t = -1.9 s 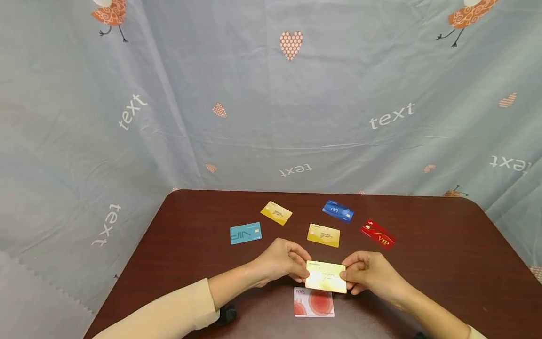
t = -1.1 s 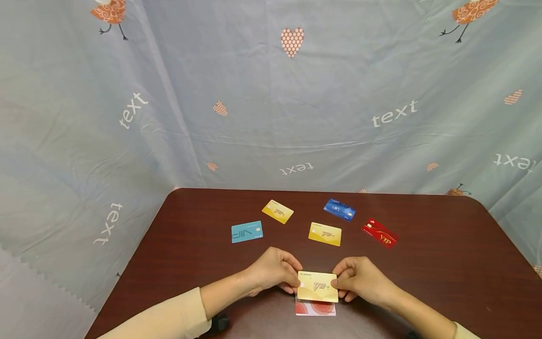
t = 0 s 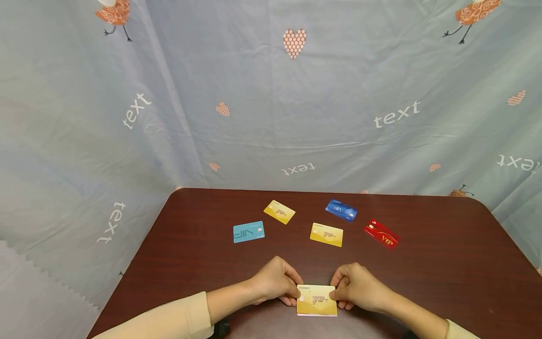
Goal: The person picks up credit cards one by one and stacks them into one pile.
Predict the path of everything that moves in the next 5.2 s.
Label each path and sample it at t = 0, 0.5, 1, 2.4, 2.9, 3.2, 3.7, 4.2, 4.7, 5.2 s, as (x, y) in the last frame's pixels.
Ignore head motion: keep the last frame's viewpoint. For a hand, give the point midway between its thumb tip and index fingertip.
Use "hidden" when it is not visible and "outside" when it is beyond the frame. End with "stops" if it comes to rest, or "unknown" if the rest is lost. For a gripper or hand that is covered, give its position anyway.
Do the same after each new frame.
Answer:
left hand: (291, 290) (290, 293) (289, 293) (290, 272) (290, 256) (290, 245) (295, 227) (301, 221) (301, 220) (305, 227)
right hand: (318, 291) (318, 294) (318, 294) (321, 283) (325, 264) (327, 254) (335, 236) (334, 229) (333, 230) (332, 233)

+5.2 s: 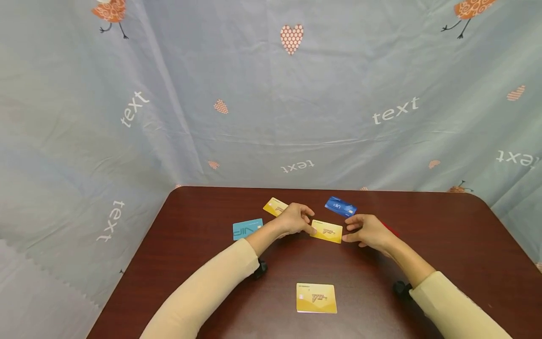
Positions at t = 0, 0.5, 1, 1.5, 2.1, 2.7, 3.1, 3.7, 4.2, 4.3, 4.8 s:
yellow credit card: (326, 232) (326, 232) (326, 231) (326, 230) (326, 231) (322, 231) (321, 231) (321, 231) (319, 236) (318, 238) (316, 245)
left hand: (304, 224) (304, 226) (304, 228) (304, 228) (303, 228) (299, 225) (298, 224) (298, 224) (293, 230) (292, 231) (291, 238)
right hand: (331, 230) (328, 232) (327, 234) (327, 233) (327, 232) (325, 229) (323, 227) (322, 226) (319, 230) (318, 231) (317, 238)

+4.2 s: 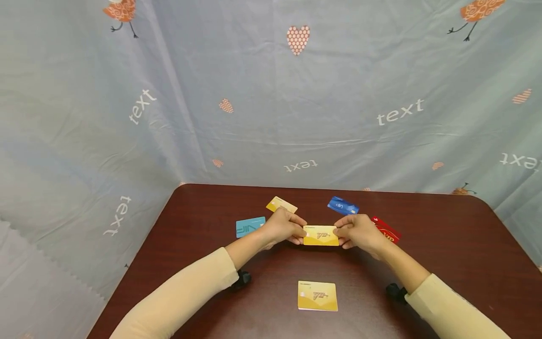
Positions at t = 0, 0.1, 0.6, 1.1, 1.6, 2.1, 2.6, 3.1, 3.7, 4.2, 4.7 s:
yellow credit card: (321, 235) (321, 237) (319, 244) (317, 252) (317, 262) (317, 272) (315, 282) (317, 289) (316, 292) (317, 295) (317, 296)
left hand: (296, 229) (295, 230) (293, 236) (291, 244) (290, 254) (290, 264) (290, 273) (291, 281) (289, 285) stops
right hand: (321, 229) (320, 230) (319, 237) (318, 244) (317, 254) (317, 265) (315, 275) (316, 282) (316, 285) stops

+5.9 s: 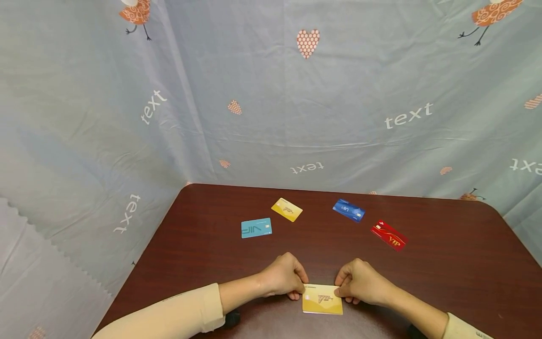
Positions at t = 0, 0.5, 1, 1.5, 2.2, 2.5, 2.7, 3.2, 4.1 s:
left hand: (294, 288) (285, 268) (268, 251) (245, 234) (231, 223) (229, 220) (229, 220) (231, 226) (232, 227)
right hand: (323, 290) (319, 275) (308, 249) (292, 234) (274, 224) (268, 221) (265, 221) (257, 222) (257, 226)

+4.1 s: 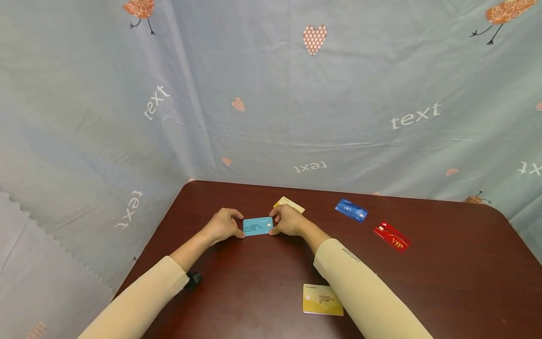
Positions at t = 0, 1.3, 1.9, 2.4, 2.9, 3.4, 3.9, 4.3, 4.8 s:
light blue VIP card: (258, 226) (257, 227) (258, 231) (265, 235) (275, 239) (284, 246) (291, 252) (297, 258) (305, 265)
left hand: (234, 225) (233, 224) (235, 224) (240, 228) (249, 232) (259, 238) (265, 244) (272, 248) (280, 256)
right hand: (258, 224) (257, 222) (261, 225) (265, 228) (275, 233) (285, 239) (292, 245) (299, 252) (306, 257)

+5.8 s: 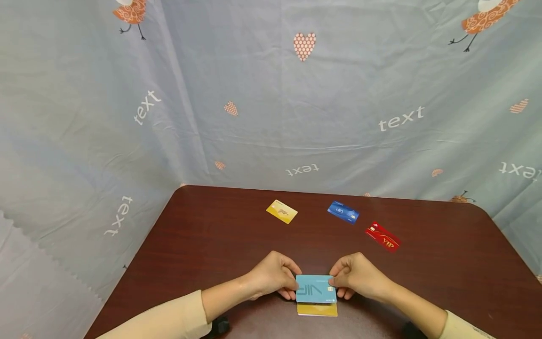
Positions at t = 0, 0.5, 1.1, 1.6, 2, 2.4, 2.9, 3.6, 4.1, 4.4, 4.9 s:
light blue VIP card: (316, 289) (318, 297) stops
left hand: (290, 281) (292, 288) (292, 291) (292, 292) (292, 291) (292, 291) (292, 290) (292, 288) (286, 264) (281, 249) (268, 227)
right hand: (316, 279) (318, 288) (318, 292) (319, 292) (319, 291) (319, 290) (319, 290) (319, 287) (316, 267) (312, 255) (304, 240)

